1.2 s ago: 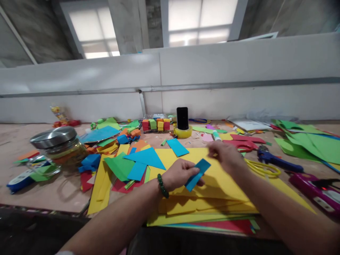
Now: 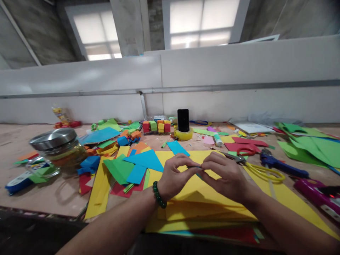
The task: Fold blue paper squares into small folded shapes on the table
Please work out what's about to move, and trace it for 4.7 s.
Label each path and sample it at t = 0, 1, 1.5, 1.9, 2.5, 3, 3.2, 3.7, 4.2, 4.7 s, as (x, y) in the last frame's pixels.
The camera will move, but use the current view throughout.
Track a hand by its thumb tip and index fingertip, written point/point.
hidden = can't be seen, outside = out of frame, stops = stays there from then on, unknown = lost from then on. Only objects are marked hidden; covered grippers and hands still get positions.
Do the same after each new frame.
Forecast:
blue folded paper piece: (200, 169) (200, 165) (194, 160) (192, 172) (192, 175) (194, 181) (192, 182) (190, 182) (195, 181) (192, 178)
left hand: (203, 168)/(201, 168) (195, 161)/(196, 162) (192, 157)/(188, 163) (200, 165)/(192, 173) (192, 181)/(191, 172) (187, 188)/(188, 189) (188, 192)/(188, 193) (186, 190)/(186, 194) (187, 193)/(189, 197) (183, 182)/(188, 176)
right hand: (201, 169)/(200, 172) (203, 163)/(203, 165) (214, 146)/(212, 151) (196, 161)/(199, 167) (199, 178)/(192, 173) (198, 179)/(199, 180) (200, 184)/(193, 174) (201, 183)/(198, 184) (196, 169)/(193, 167) (198, 179)/(194, 164)

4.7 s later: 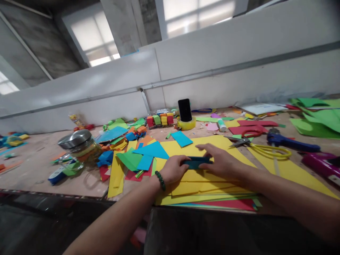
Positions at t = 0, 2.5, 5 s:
blue folded paper piece: (195, 162) (195, 161) (188, 176)
left hand: (188, 166)/(192, 161) (185, 171)/(188, 173) (184, 185)/(186, 189)
right hand: (201, 162)/(197, 149) (217, 167)/(215, 172) (196, 170)/(195, 170)

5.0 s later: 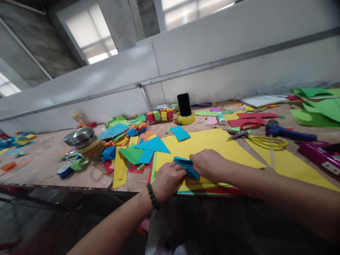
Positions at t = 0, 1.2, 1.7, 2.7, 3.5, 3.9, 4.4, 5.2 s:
blue folded paper piece: (187, 167) (186, 156) (187, 156) (188, 159) (193, 160) (194, 152) (193, 135) (191, 133)
left hand: (184, 175)/(185, 179) (180, 161)/(181, 159) (180, 156)/(180, 153) (173, 167)/(175, 169) (193, 164)/(191, 155) (190, 157)/(190, 155) (189, 138)/(192, 142) (184, 138)/(185, 139)
right hand: (195, 162)/(194, 162) (192, 163)/(194, 164) (196, 160)/(193, 156) (200, 168)/(197, 171) (198, 152)/(194, 146) (200, 145)/(193, 138) (213, 135)/(194, 123) (202, 142)/(195, 137)

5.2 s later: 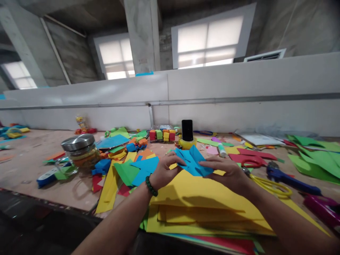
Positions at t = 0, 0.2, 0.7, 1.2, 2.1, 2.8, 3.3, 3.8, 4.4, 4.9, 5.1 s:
blue folded paper piece: (193, 162) (195, 163) (198, 164) (196, 163) (197, 160) (197, 162) (196, 163) (197, 166) (188, 170) (190, 176) (194, 182)
left hand: (186, 166)/(186, 167) (191, 171)/(188, 166) (189, 180)/(196, 165) (194, 175)/(194, 172) (194, 163)/(188, 166) (192, 165)/(183, 150) (192, 163)/(190, 163) (189, 164)/(192, 160) (192, 161)/(195, 156) (204, 183)/(202, 162) (205, 198)/(205, 162)
right hand: (204, 174)/(197, 167) (206, 171)/(200, 169) (209, 174)/(201, 174) (205, 172)/(201, 171) (202, 164)/(204, 168) (200, 163)/(208, 147) (199, 165)/(197, 158) (202, 165)/(199, 159) (194, 175)/(189, 168) (197, 176)/(195, 169) (195, 178)/(194, 178)

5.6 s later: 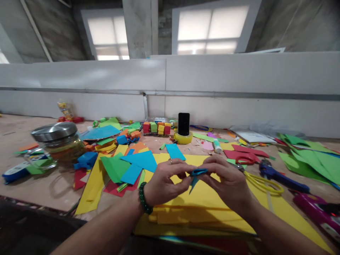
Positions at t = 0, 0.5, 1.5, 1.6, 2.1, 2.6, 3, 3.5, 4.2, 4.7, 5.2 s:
blue folded paper piece: (197, 176) (198, 177) (200, 182) (199, 182) (202, 182) (197, 182) (196, 182) (195, 183) (196, 183) (197, 180) (197, 179)
left hand: (192, 177)/(201, 171) (193, 178)/(199, 177) (193, 181)/(200, 180) (193, 181)/(199, 180) (196, 184)/(200, 184) (191, 186)/(196, 182) (196, 180)/(192, 187) (195, 180)/(192, 188) (200, 182)/(194, 182) (196, 181)/(195, 181) (194, 179)/(196, 180)
right hand: (199, 172)/(197, 172) (201, 174)/(194, 169) (205, 179)/(195, 173) (205, 179)/(194, 173) (203, 180)/(194, 174) (200, 180)/(194, 175) (197, 181)/(191, 176) (198, 181)/(193, 182) (199, 177)/(197, 179) (200, 176)/(195, 172) (199, 173)/(198, 176)

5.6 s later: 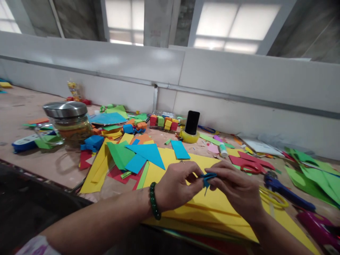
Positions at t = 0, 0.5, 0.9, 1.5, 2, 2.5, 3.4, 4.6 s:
left hand: (205, 181)/(204, 181) (203, 181)/(205, 182) (202, 179)/(205, 181) (204, 178)/(210, 180) (204, 178)/(211, 181) (206, 180)/(211, 181) (208, 186)/(213, 183) (202, 179)/(211, 179)
right hand: (209, 177)/(205, 171) (209, 177)/(205, 172) (208, 175)/(207, 178) (211, 176)/(211, 178) (212, 176)/(212, 179) (212, 176)/(213, 179) (211, 178)/(214, 180) (216, 182)/(218, 180)

